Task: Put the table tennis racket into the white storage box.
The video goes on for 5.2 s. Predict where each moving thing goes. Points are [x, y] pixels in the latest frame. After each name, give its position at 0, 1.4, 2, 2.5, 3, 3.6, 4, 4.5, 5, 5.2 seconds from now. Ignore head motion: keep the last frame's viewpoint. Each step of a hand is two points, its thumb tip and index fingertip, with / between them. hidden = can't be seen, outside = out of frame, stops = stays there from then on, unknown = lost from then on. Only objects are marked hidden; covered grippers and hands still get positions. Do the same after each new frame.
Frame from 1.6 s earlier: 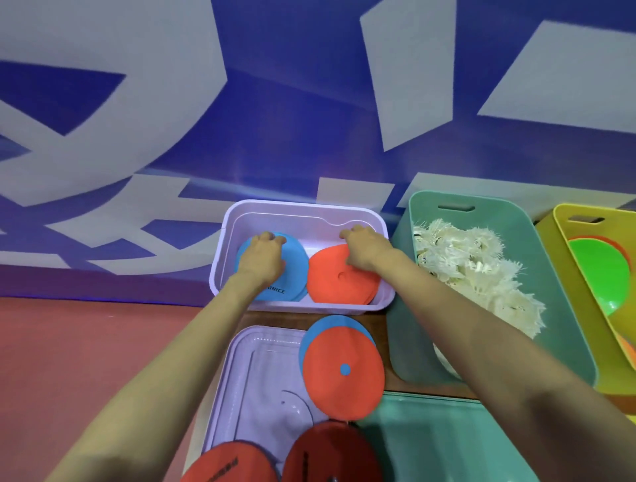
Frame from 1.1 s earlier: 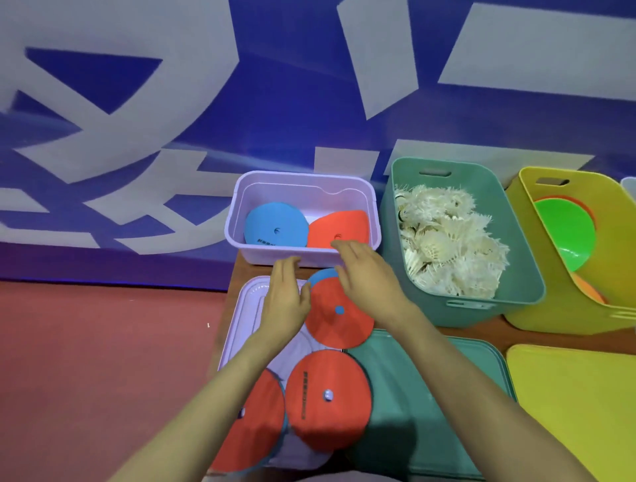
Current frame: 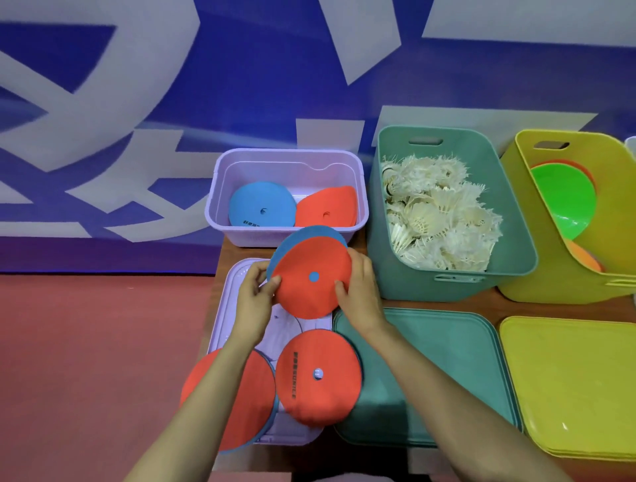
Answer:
red flat disc: [313, 277] [324, 207] [324, 215] stops
blue flat disc: [303, 248] [267, 210] [265, 211] [253, 210] stops
red flat disc: [319, 376] [319, 376] [319, 376] [319, 376] [322, 367] [321, 306] [291, 214] [277, 164] [285, 167] [288, 177]
blue flat disc: hidden hidden hidden hidden hidden hidden [287, 165] [253, 112] [245, 146] [252, 190]
left hand: [279, 276]/[280, 266] [244, 184]/[255, 178] [266, 215]/[271, 200] [261, 254]/[262, 228] [295, 362]/[284, 329] [280, 309]/[291, 303] [240, 229]/[245, 218] [235, 179]/[233, 179] [249, 171]/[246, 169] [250, 178]/[248, 173]
right hand: [341, 283]/[348, 248] [334, 172]/[319, 177] [327, 207]/[317, 202] [318, 253]/[308, 221] [335, 356]/[346, 331] [334, 292]/[326, 279] [314, 225]/[330, 179] [313, 156]/[310, 124] [313, 148]/[311, 132] [314, 160]/[314, 147]

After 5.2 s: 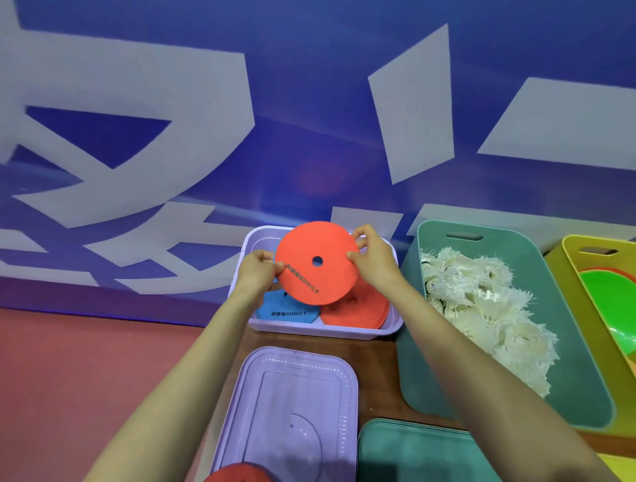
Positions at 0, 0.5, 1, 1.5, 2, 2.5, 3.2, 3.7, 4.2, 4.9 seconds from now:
red flat disc: [318, 261] [311, 278] [350, 301] [351, 300] [353, 323] [353, 323] [353, 323] [353, 323] [353, 323] hidden
blue flat disc: [281, 278] [276, 278] [287, 289] [287, 287] [282, 317] [282, 317] [282, 317] [282, 317] [282, 317] hidden
red flat disc: [240, 474] [240, 474] [240, 474] [240, 474] [240, 474] outside [292, 409] [329, 351] [343, 275] [349, 294]
blue flat disc: outside outside outside outside outside outside [322, 481] [359, 426] [293, 280] [284, 280]
left hand: [281, 265]/[279, 260] [264, 290]/[257, 275] [262, 285]/[259, 280] [277, 312]/[272, 304] [269, 364]/[274, 333] outside/[206, 475] [257, 436]/[264, 411] [306, 362]/[315, 349] [261, 276]/[288, 249] [268, 261]/[284, 252]
right hand: [350, 253]/[351, 240] [342, 258]/[325, 248] [351, 277]/[340, 262] [349, 292]/[340, 275] [322, 360]/[313, 324] outside/[272, 470] [327, 414]/[307, 381] [371, 341]/[362, 332] [383, 259]/[373, 252] [354, 258]/[343, 262]

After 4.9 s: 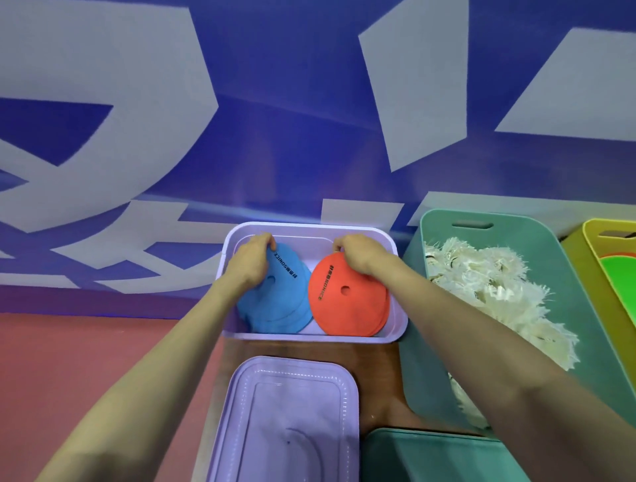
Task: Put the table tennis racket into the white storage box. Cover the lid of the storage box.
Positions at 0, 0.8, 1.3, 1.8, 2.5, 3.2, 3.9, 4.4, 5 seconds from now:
red flat disc: [346, 291] [338, 319] [338, 319] [338, 319] [338, 319] [338, 319] [338, 319] hidden hidden
blue flat disc: [272, 282] [262, 305] [262, 305] [262, 305] [262, 305] [262, 305] [262, 305] hidden hidden
purple storage box: [311, 283] [308, 299] [286, 354] [274, 471] stops
purple lid with handle: [289, 435] [289, 435] [289, 435] [289, 435] [280, 481] [163, 441] [217, 303] [290, 313] [297, 311]
left hand: [253, 262]/[271, 251] [293, 336]/[285, 344] [256, 375]/[265, 367] [240, 462]/[248, 428] [215, 479]/[227, 457] outside [155, 463]/[227, 426] [198, 332]/[187, 322] [210, 325]/[194, 297]
right hand: [350, 254]/[337, 258] [326, 336]/[330, 335] [317, 378]/[314, 379] [320, 461]/[311, 429] [352, 465]/[339, 437] [228, 443]/[229, 403] [324, 332]/[317, 309] [363, 319]/[355, 284] [341, 304]/[390, 283]

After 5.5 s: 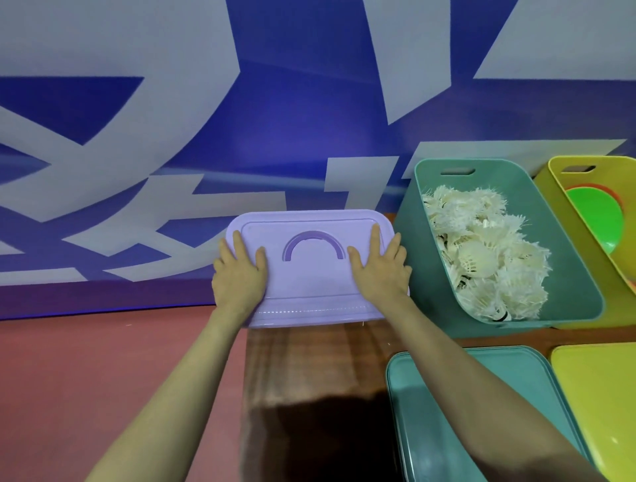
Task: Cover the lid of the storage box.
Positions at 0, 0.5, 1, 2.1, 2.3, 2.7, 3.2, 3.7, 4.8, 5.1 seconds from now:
teal green lid: [484, 417] [484, 417] [484, 417] [493, 415] [518, 409] [515, 383] [524, 346] [518, 260] [490, 242] [489, 242]
left hand: [259, 247]/[235, 232] [253, 255]/[227, 239] [261, 249]/[238, 231] [397, 392]/[393, 369] [398, 374]/[405, 363] [375, 357]/[378, 352] [386, 342]/[404, 339] [471, 257]/[462, 230] [445, 228]/[432, 206] [437, 228]/[426, 207]
right hand: [353, 248]/[379, 225] [350, 255]/[376, 232] [356, 249]/[372, 226] [496, 422]/[480, 395] [525, 428]/[505, 405] [551, 421]/[529, 390] [573, 314]/[575, 291] [573, 221]/[557, 212] [521, 218]/[525, 213] [527, 220]/[530, 210]

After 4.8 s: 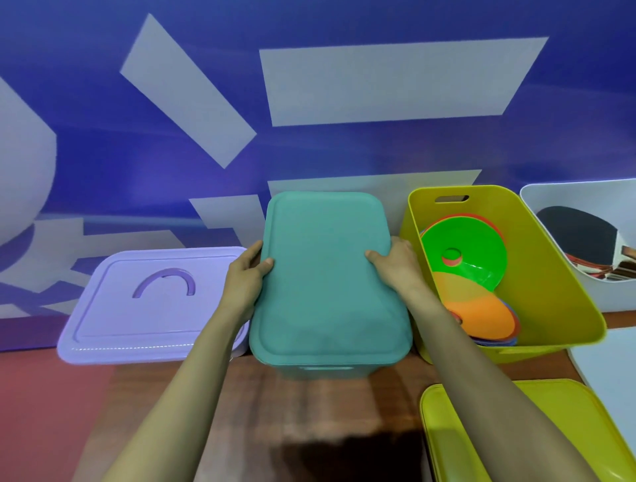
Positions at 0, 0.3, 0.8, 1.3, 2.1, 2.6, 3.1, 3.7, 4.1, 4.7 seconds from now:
teal green lid: [329, 275] [325, 276] [329, 274] [328, 292] [328, 292] [320, 277] stops
yellow lid: [527, 437] [527, 437] [527, 437] [527, 437] [527, 437] [527, 437] [527, 437] [527, 437] [510, 453] [573, 416]
left hand: [270, 263]/[267, 241] [264, 264]/[262, 242] [270, 262]/[275, 235] [271, 227]/[273, 224] [284, 231]/[279, 214] [310, 269]/[295, 245] [341, 263]/[335, 240] [507, 401]/[502, 377] [434, 461]/[419, 430] [458, 439]/[471, 438]
right hand: [367, 250]/[381, 244] [367, 253]/[380, 242] [380, 241]/[375, 230] [364, 224]/[373, 206] [358, 220]/[364, 206] [329, 257]/[336, 233] [381, 264]/[381, 243] [635, 406]/[607, 377] [562, 460]/[544, 425] outside

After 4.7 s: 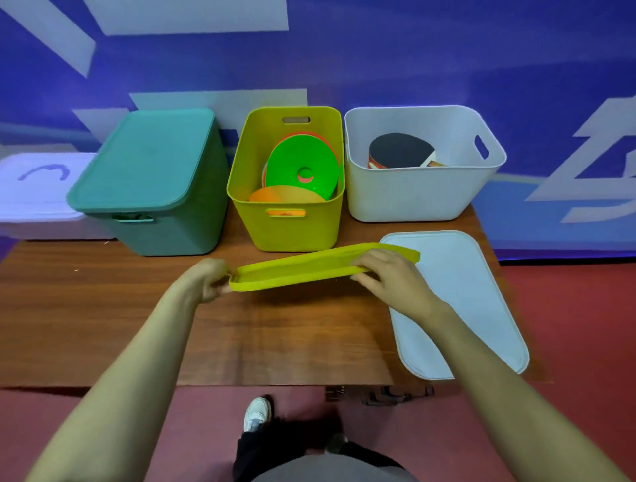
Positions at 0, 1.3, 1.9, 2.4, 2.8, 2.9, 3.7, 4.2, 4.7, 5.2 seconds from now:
yellow lid: [323, 266] [287, 139] [289, 154] [280, 157] [280, 167] [282, 171] [274, 170] [264, 157] stops
white lid: [457, 303] [457, 303] [457, 303] [457, 303] [457, 303] [457, 303] [457, 303] [457, 303] [457, 303] [433, 288]
left hand: [230, 277]/[237, 274] [236, 159]/[227, 137] [237, 168]/[234, 153] [226, 171]/[227, 158] [254, 138]/[246, 126] [262, 125]/[250, 114] [260, 123]/[255, 119] [385, 136]/[386, 117] [395, 276]/[383, 273] [381, 277]/[372, 271]
right hand: [350, 276]/[351, 266] [330, 142]/[342, 132] [324, 151]/[342, 142] [323, 153]/[331, 142] [304, 128]/[314, 109] [298, 121]/[310, 106] [295, 120]/[306, 106] [417, 136]/[416, 118] [459, 263]/[454, 248] [461, 287]/[451, 273]

